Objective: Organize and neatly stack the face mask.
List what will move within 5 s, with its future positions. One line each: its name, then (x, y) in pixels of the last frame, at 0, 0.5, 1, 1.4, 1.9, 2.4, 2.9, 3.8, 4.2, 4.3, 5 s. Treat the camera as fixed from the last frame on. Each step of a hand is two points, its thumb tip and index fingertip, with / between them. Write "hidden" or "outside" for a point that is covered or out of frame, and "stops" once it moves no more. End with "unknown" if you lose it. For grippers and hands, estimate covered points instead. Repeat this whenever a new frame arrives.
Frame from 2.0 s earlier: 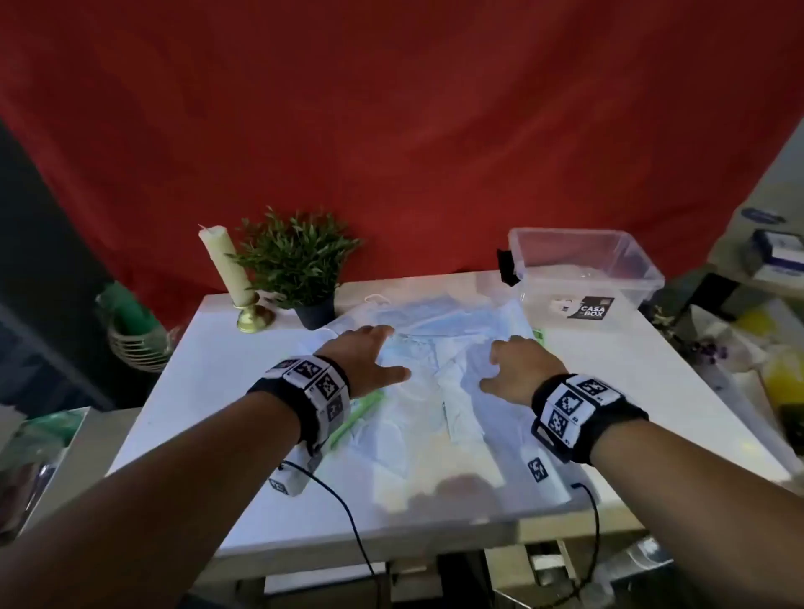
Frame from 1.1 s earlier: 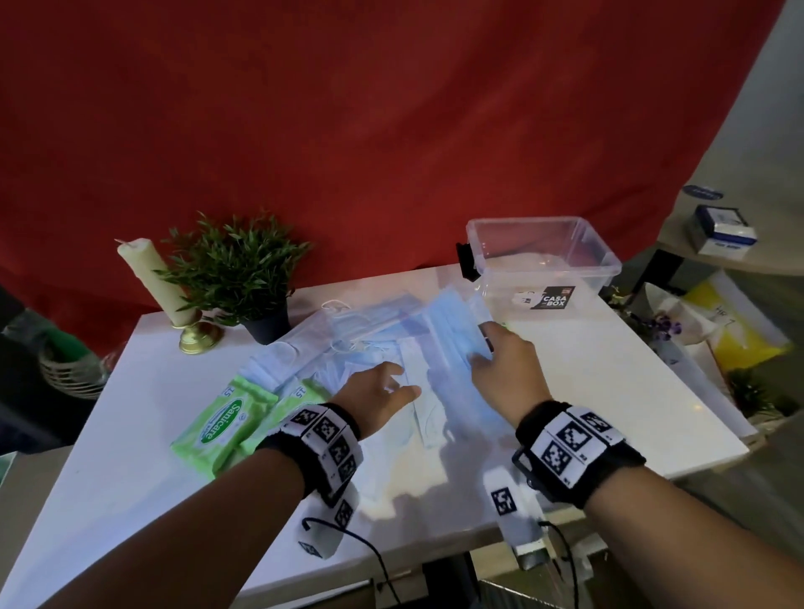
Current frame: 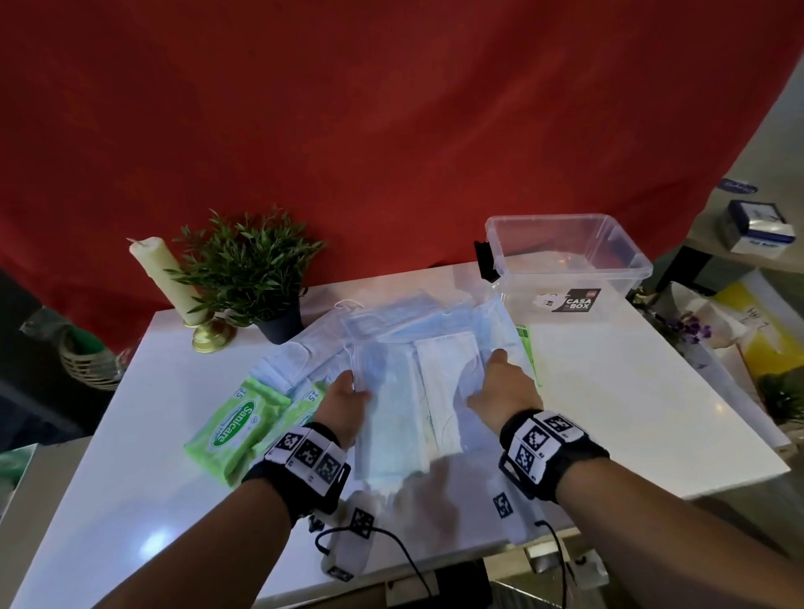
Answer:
stack of blue face masks: (389, 408) (396, 408) (358, 397) (312, 403) (334, 382) (334, 386) (316, 399) (337, 393) (336, 394) (338, 394) (348, 391)
left hand: (365, 393)/(368, 390) (370, 386)/(378, 380) (344, 379)/(346, 377) (310, 396)/(306, 388) (322, 367)/(320, 350) (325, 368)/(324, 372) (297, 381)/(295, 384) (320, 380)/(317, 384) (305, 387)/(319, 380) (306, 379)/(314, 376) (333, 359)/(347, 372)
right hand: (474, 391)/(493, 364) (417, 370)/(418, 372) (377, 363)/(375, 377) (398, 328)/(384, 319) (366, 312)/(375, 323) (349, 343)/(347, 359) (405, 330)/(404, 339) (356, 360)/(353, 373) (433, 337)/(429, 330) (432, 329)/(419, 324) (343, 373)/(358, 380)

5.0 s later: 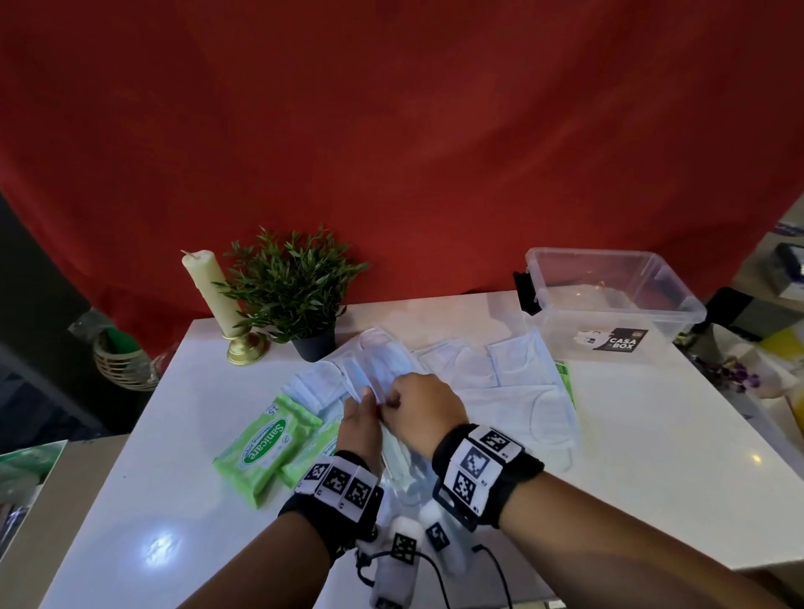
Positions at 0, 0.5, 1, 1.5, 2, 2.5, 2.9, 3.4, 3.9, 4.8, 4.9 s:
stack of blue face masks: (387, 421) (396, 431) (396, 443) (411, 450) (442, 446) (425, 447) (433, 441) (429, 449) (434, 447) (384, 445) (369, 443)
blue face mask: (513, 412) (513, 412) (521, 409) (518, 379) (452, 434) hidden hidden hidden hidden hidden hidden
blue face mask: (525, 362) (525, 362) (525, 362) (525, 362) (525, 362) (525, 362) (541, 401) (541, 405) (530, 394) hidden hidden
left hand: (369, 384)/(382, 398) (380, 398)/(380, 412) (383, 432)/(378, 432) (395, 434)/(394, 435) (416, 392)/(417, 411) (405, 429)/(403, 428) (411, 424)/(405, 429) (409, 429)/(402, 434) (413, 426)/(398, 432) (371, 437)/(370, 439) (360, 432)/(355, 431)
right hand: (380, 400)/(394, 408) (406, 407)/(421, 416) (489, 450)/(468, 402) (549, 386)/(537, 369) (457, 408)/(458, 409) (529, 398)/(556, 382) (577, 406)/(568, 407) (584, 438)/(583, 441) (561, 412)/(568, 425) (428, 413)/(441, 418) (457, 402)/(482, 394)

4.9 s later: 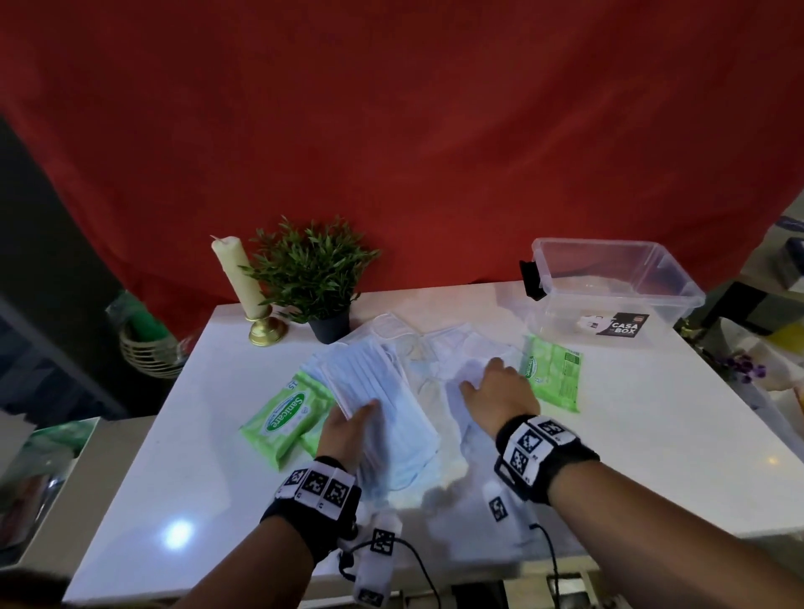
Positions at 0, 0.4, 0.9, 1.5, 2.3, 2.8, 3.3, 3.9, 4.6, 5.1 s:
stack of blue face masks: (383, 414) (361, 415) (392, 411) (364, 430) (359, 423) (366, 418) (384, 430) (412, 416) (417, 402) (419, 409)
blue face mask: hidden hidden hidden (450, 368) (436, 395) (393, 384) (400, 404) (413, 403) hidden hidden
left hand: (375, 403)/(370, 403) (357, 409)/(351, 404) (388, 390)/(384, 396) (342, 414)/(343, 415) (348, 408)/(344, 408) (358, 384)/(376, 404) (369, 414)/(374, 409) (383, 378)/(395, 394) (401, 373)/(396, 380) (414, 381)/(413, 378)
right hand: (465, 378)/(490, 372) (481, 383)/(507, 355) (417, 389)/(417, 390) (411, 419)/(422, 431) (458, 392)/(461, 397) (355, 431)/(366, 439) (414, 395)/(442, 415) (434, 381)/(452, 401) (477, 348)/(485, 355) (437, 377)/(429, 388)

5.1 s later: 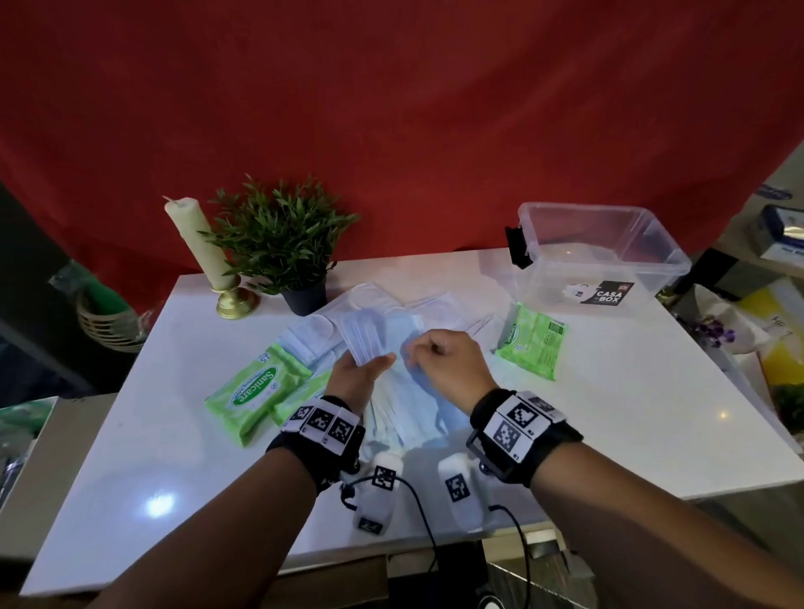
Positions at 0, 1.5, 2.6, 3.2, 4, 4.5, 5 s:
stack of blue face masks: (400, 383) (389, 380) (363, 370) (370, 374) (371, 372) (374, 370) (382, 368)
blue face mask: hidden hidden (437, 354) (437, 354) (433, 340) (437, 330) (364, 340)
left hand: (394, 354)/(393, 351) (374, 356)/(371, 356) (351, 356)/(346, 360) (356, 349)/(346, 354) (350, 354)/(346, 355) (364, 344)/(347, 353) (362, 317)/(369, 337)
right hand: (418, 349)/(410, 362) (503, 372)/(518, 345) (455, 372)/(469, 346) (487, 346)/(499, 355) (429, 355)/(459, 346) (447, 346)/(459, 323) (364, 334)/(369, 351)

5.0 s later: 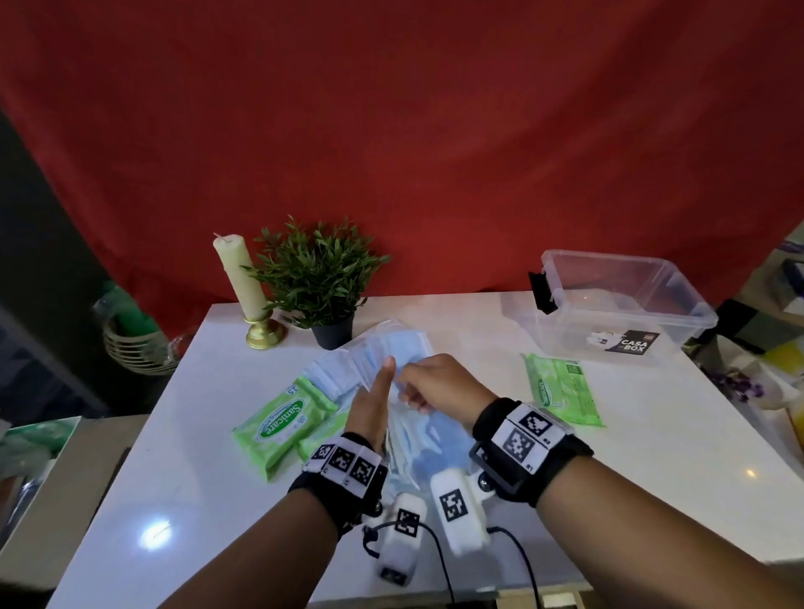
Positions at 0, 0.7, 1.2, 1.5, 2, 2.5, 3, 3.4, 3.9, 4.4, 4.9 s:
stack of blue face masks: (412, 408) (290, 430) (305, 421) (325, 409) (330, 410) (324, 423) (333, 422) (329, 412) (281, 423) (244, 443) (275, 425)
blue face mask: hidden (367, 354) (389, 351) (414, 346) (349, 344) (336, 411) (343, 419) (342, 393) hidden hidden hidden
blue face mask: hidden hidden hidden hidden hidden hidden hidden hidden (371, 363) (367, 352) (404, 348)
left hand: (394, 356)/(397, 375) (278, 424)/(275, 420) (290, 410)/(287, 408) (311, 399)/(308, 396) (314, 396)/(303, 392) (301, 399)/(309, 409) (321, 397)/(321, 404) (293, 390)/(315, 400) (279, 425)/(272, 418) (239, 440)/(238, 435) (268, 424)/(267, 416)
right hand: (397, 373)/(401, 390) (364, 349)/(379, 366) (395, 354)/(401, 364) (431, 331)/(439, 337) (359, 342)/(365, 330) (317, 379)/(313, 374) (333, 382)/(343, 385) (358, 374)/(360, 373) (376, 354)/(400, 371) (349, 378)/(372, 369) (411, 343)/(414, 354)

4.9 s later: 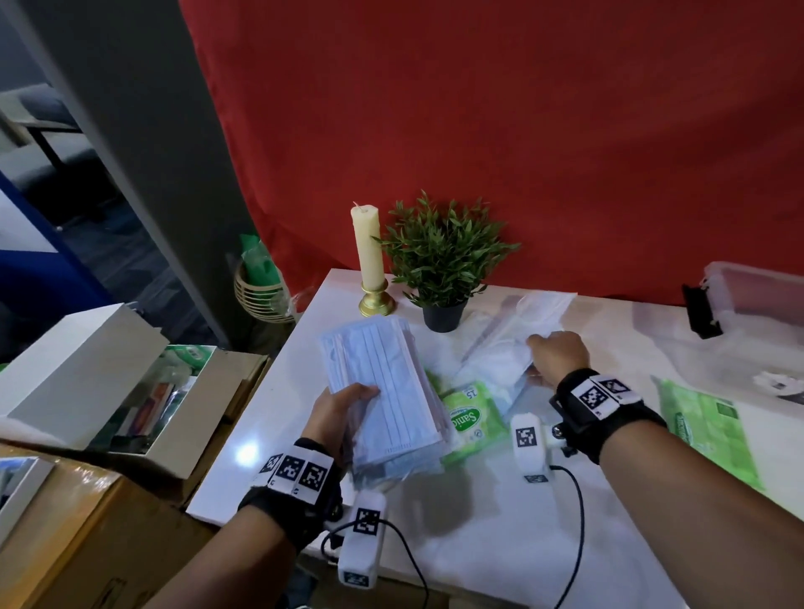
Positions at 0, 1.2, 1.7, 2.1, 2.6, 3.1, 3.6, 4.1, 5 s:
stack of blue face masks: (384, 396) (439, 410) (416, 405) (393, 406) (406, 402) (433, 401) (403, 407) (389, 408) (422, 400)
blue face mask: (518, 345) (445, 389) (421, 401) hidden hidden hidden hidden hidden hidden
blue face mask: hidden (514, 353) (514, 353) (497, 359) (530, 377) (484, 347) (412, 401) hidden hidden
blue face mask: hidden hidden hidden (485, 342) (485, 342) (485, 342) (485, 342) (489, 346) (535, 380)
left hand: (379, 394)/(377, 385) (429, 382)/(435, 384) (405, 385)/(408, 383) (394, 395)/(383, 395) (405, 383)/(393, 387) (432, 387)/(424, 384) (397, 396)/(390, 393) (382, 397)/(376, 394) (415, 386)/(412, 383)
right hand: (526, 341)/(527, 353) (425, 377)/(442, 329) (445, 356)/(449, 374) (501, 355)/(521, 368) (554, 382)/(556, 386) (492, 352)/(495, 356) (439, 341)/(427, 351) (478, 363)/(483, 355) (548, 364)/(555, 354)

